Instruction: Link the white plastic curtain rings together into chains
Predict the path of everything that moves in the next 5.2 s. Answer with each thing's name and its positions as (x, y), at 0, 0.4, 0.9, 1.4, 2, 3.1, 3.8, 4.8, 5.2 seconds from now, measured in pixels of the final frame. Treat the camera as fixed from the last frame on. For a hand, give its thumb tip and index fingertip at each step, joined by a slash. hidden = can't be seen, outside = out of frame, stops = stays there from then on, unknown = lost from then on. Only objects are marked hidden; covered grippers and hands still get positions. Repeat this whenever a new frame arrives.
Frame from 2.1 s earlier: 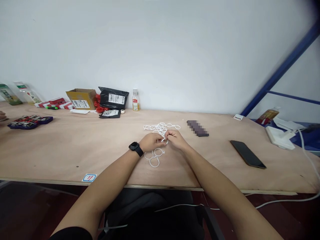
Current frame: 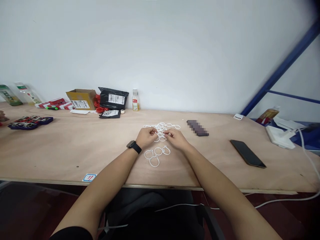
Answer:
white plastic curtain ring: (157, 139) (156, 140) (157, 147) (156, 149) (156, 149) hidden hidden hidden hidden
white plastic curtain ring: hidden hidden (166, 135) (161, 137) (160, 136) (162, 147) hidden hidden hidden
white plastic curtain ring: hidden hidden hidden hidden (174, 135) (175, 134) (169, 135) (164, 139) (158, 145)
left hand: (155, 135)/(157, 134) (155, 135)/(158, 136) (158, 141)/(160, 143) (157, 133)/(161, 131) (156, 133)/(162, 132) (158, 143)/(161, 143) (159, 140)/(160, 142) (165, 137)/(164, 139) (161, 142)/(157, 145)
right hand: (165, 135)/(162, 134) (167, 137)/(164, 134) (167, 134)/(166, 134) (164, 133)/(164, 133) (176, 132)/(173, 131) (177, 133)/(174, 133) (168, 132)/(167, 130) (168, 136)/(163, 134) (172, 137)/(166, 133)

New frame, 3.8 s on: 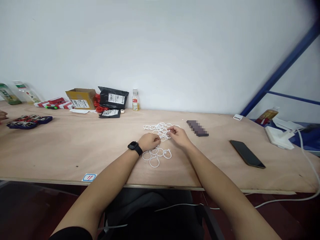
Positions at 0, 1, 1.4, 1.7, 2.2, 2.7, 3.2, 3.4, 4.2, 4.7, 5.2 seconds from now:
white plastic curtain ring: (170, 135) (164, 138) (159, 144) hidden hidden hidden hidden hidden hidden hidden hidden
white plastic curtain ring: hidden hidden hidden (165, 137) (162, 136) (161, 139) (159, 139) (156, 143) (158, 145) hidden hidden
white plastic curtain ring: hidden hidden hidden hidden hidden hidden hidden hidden (170, 136) (166, 135) (163, 137)
left hand: (159, 140)/(160, 141) (165, 137)/(164, 139) (161, 142)/(157, 144) (163, 141)/(156, 145) (161, 135)/(163, 131) (161, 136)/(162, 135) (157, 135)/(158, 135) (154, 132)/(156, 134) (157, 140)/(159, 142) (164, 141)/(159, 142) (161, 136)/(163, 133)
right hand: (168, 132)/(167, 130) (168, 136)/(163, 134) (172, 137)/(166, 133) (168, 138)/(165, 136) (164, 134)/(161, 133) (162, 136)/(160, 136) (160, 137)/(157, 135) (166, 131)/(164, 131) (175, 136)/(171, 134) (166, 134)/(165, 131) (165, 134)/(165, 132)

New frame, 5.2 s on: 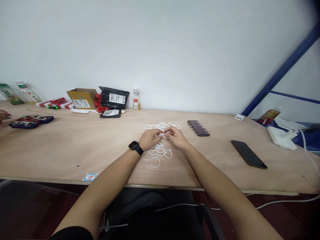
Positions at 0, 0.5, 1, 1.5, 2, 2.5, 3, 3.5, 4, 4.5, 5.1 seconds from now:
white plastic curtain ring: hidden hidden hidden hidden (170, 132) (172, 133) (171, 139) stops
left hand: (162, 136)/(164, 133) (158, 133)/(161, 131) (156, 133)/(161, 133) (157, 133)/(162, 133) (155, 133)/(160, 136) (156, 135)/(160, 132) (157, 139)/(156, 141) (158, 138)/(155, 141) (160, 140)/(160, 140) (154, 140)/(157, 136) (155, 136)/(156, 135)
right hand: (165, 134)/(165, 132) (168, 139)/(164, 136) (171, 132)/(168, 131) (171, 133)/(168, 132) (173, 133)/(170, 133) (177, 131)/(172, 130) (172, 136)/(172, 138) (169, 134)/(165, 132) (166, 140)/(165, 140) (173, 132)/(170, 126) (170, 133)/(168, 131)

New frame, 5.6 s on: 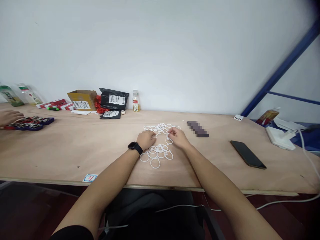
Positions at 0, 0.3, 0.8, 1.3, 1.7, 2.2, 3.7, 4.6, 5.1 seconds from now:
white plastic curtain ring: hidden hidden hidden hidden hidden (177, 128) (177, 132) (177, 141) (171, 146)
left hand: (155, 138)/(155, 135) (156, 137)/(155, 134) (152, 137)/(154, 134) (153, 133)/(156, 131) (155, 135)/(157, 133) (156, 136)/(158, 134) (149, 129)/(155, 128) (158, 141)/(161, 139) (157, 136)/(159, 133)
right hand: (170, 135)/(168, 133) (171, 133)/(169, 132) (171, 133)/(169, 131) (173, 133)/(170, 134) (172, 134)/(169, 131) (177, 132)/(175, 126) (178, 130)/(175, 131) (176, 134)/(173, 136) (171, 135)/(165, 132)

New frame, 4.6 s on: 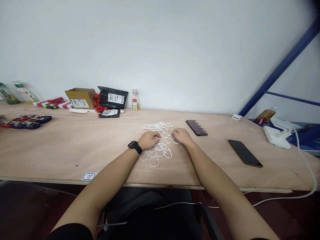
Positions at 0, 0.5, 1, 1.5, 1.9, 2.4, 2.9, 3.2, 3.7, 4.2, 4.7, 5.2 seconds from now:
white plastic curtain ring: (175, 140) (170, 145) (170, 145) (170, 145) (170, 145) (170, 145) (170, 145) (170, 145) (170, 145) hidden hidden hidden
left hand: (157, 140)/(161, 138) (156, 135)/(158, 132) (155, 138)/(155, 134) (152, 132)/(154, 131) (150, 130)/(154, 131) (149, 131)/(154, 133) (154, 136)/(159, 135) (154, 136)/(158, 136) (149, 131)/(151, 128) (147, 132)/(148, 131) (147, 129)/(150, 126) (149, 129)/(151, 128)
right hand: (175, 133)/(172, 135) (170, 134)/(164, 131) (169, 136)/(166, 133) (174, 130)/(171, 129) (176, 129)/(173, 131) (175, 129)/(171, 124) (175, 129)/(171, 126) (176, 130)/(171, 129) (169, 134)/(165, 134) (164, 135)/(162, 133) (169, 133)/(167, 131) (172, 133)/(171, 133)

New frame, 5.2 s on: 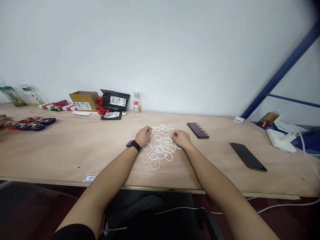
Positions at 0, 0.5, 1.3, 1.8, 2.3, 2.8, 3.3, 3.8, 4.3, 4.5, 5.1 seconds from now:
white plastic curtain ring: hidden hidden (148, 129) (150, 129) (150, 129) (150, 129) (150, 129) (150, 130) (150, 133) (150, 133) (156, 136)
right hand: (173, 136)/(172, 135) (177, 133)/(176, 131) (176, 130)/(174, 129) (177, 130)/(173, 130) (179, 131)/(175, 133) (167, 140)/(162, 138) (172, 133)/(168, 131) (168, 136)/(170, 137) (172, 137)/(171, 136) (174, 137)/(172, 134) (176, 131)/(174, 129)

